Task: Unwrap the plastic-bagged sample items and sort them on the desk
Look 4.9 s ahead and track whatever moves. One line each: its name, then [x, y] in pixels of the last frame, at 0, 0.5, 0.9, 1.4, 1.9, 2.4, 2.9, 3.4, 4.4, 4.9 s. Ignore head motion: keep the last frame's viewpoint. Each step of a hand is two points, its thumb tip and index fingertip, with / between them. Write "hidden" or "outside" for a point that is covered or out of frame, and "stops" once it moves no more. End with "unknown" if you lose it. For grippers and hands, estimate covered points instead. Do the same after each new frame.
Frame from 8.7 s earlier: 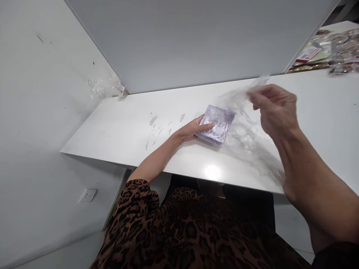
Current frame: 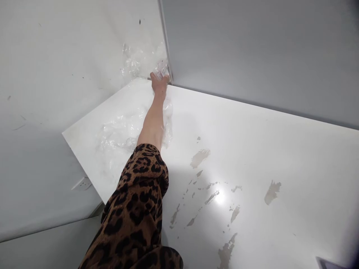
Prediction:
clear plastic wrap: hidden hidden [289, 104] outside outside outside hidden outside outside outside
wrapped round cookies: hidden hidden [284, 105] outside outside outside hidden outside [349, 229] hidden
translucent plastic bag with black markings: [161, 72] [166, 81] [258, 72] [320, 188] outside [311, 163] [307, 191] [314, 194] stops
small red and white boxes: [161, 73] [166, 85] [255, 83] [295, 184] [339, 211] [292, 162] hidden hidden hidden hidden
left hand: [165, 76]/[152, 72] [171, 87]/[160, 86] [263, 96]/[238, 83] [334, 196]/[305, 184] [356, 215]/[336, 202] [304, 174]/[275, 162] [311, 214]/[338, 214] outside [344, 211]/[338, 180] unknown

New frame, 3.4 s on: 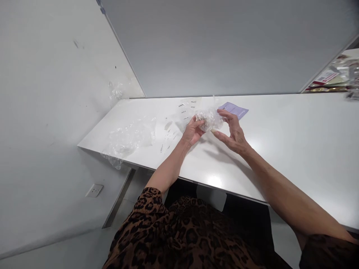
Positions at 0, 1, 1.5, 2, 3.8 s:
clear plastic wrap: [208, 119] [207, 132] [223, 132] [209, 128] [225, 141]
wrapped round cookies: [205, 121] [206, 121] [218, 131] [208, 121] [212, 127]
left hand: [205, 121]/[202, 116] [199, 115]/[200, 109] [218, 124]/[225, 125] [206, 119]/[207, 115] [206, 121]/[211, 117]
right hand: [211, 135]/[214, 117] [230, 126]/[229, 114] [250, 104]/[257, 110] [221, 116]/[218, 124] [233, 124]/[239, 124]

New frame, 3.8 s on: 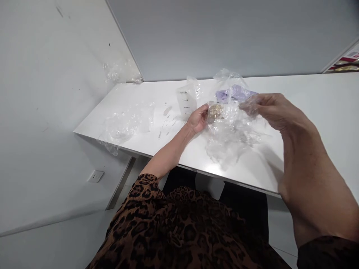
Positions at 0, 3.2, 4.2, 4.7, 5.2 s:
clear plastic wrap: [229, 127] [266, 125] [192, 77] [138, 42] [134, 122]
wrapped round cookies: [216, 112] hidden hidden [222, 122] [222, 122]
left hand: [209, 105]/[215, 101] [235, 118]/[236, 113] unknown

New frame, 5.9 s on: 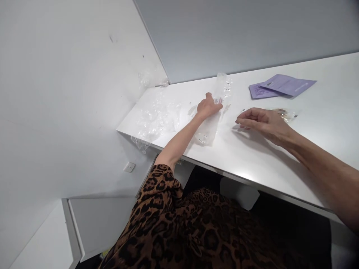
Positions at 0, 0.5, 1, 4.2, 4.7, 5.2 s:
translucent plastic bag with black markings: [214, 112] [247, 112] [248, 132] [161, 117] [160, 114] [160, 114]
small red and white boxes: [217, 102] [245, 108] [239, 115] [245, 126] [243, 127] [251, 117]
left hand: [223, 106]/[213, 96] [246, 111]/[233, 103] [235, 100]/[247, 107] [144, 105]/[152, 107] [230, 120]/[226, 105] [245, 118]/[246, 111]
right hand: [234, 121]/[238, 120] [240, 107]/[246, 113] [255, 100]/[257, 110] [282, 86]/[279, 89] [237, 136]/[233, 122] [250, 116]/[249, 104]

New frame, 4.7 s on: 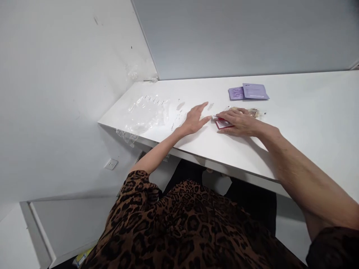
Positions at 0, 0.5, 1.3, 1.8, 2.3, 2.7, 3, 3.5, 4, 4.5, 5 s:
wrapped round cookies: [251, 113] [251, 113] [251, 113] [251, 113] [251, 113] [251, 113] [249, 111] [238, 106] [237, 101] outside outside
small red and white boxes: [223, 123] [229, 114] [274, 120] outside hidden hidden hidden hidden hidden hidden hidden
left hand: [213, 116]/[210, 103] [224, 115]/[225, 109] [218, 116]/[224, 112] [226, 108]/[230, 107] [226, 108]/[228, 109] [232, 110]/[233, 105] [236, 114]/[239, 108] [232, 114]/[235, 108] [236, 101]/[235, 93] [238, 108]/[238, 99] [235, 109]/[236, 103]
right hand: [218, 131]/[215, 119] [228, 113]/[227, 104] [265, 124]/[276, 127] outside outside [268, 108]/[275, 107] [250, 114]/[264, 116] [227, 106]/[241, 110] [225, 107]/[245, 103] [348, 87]/outside outside

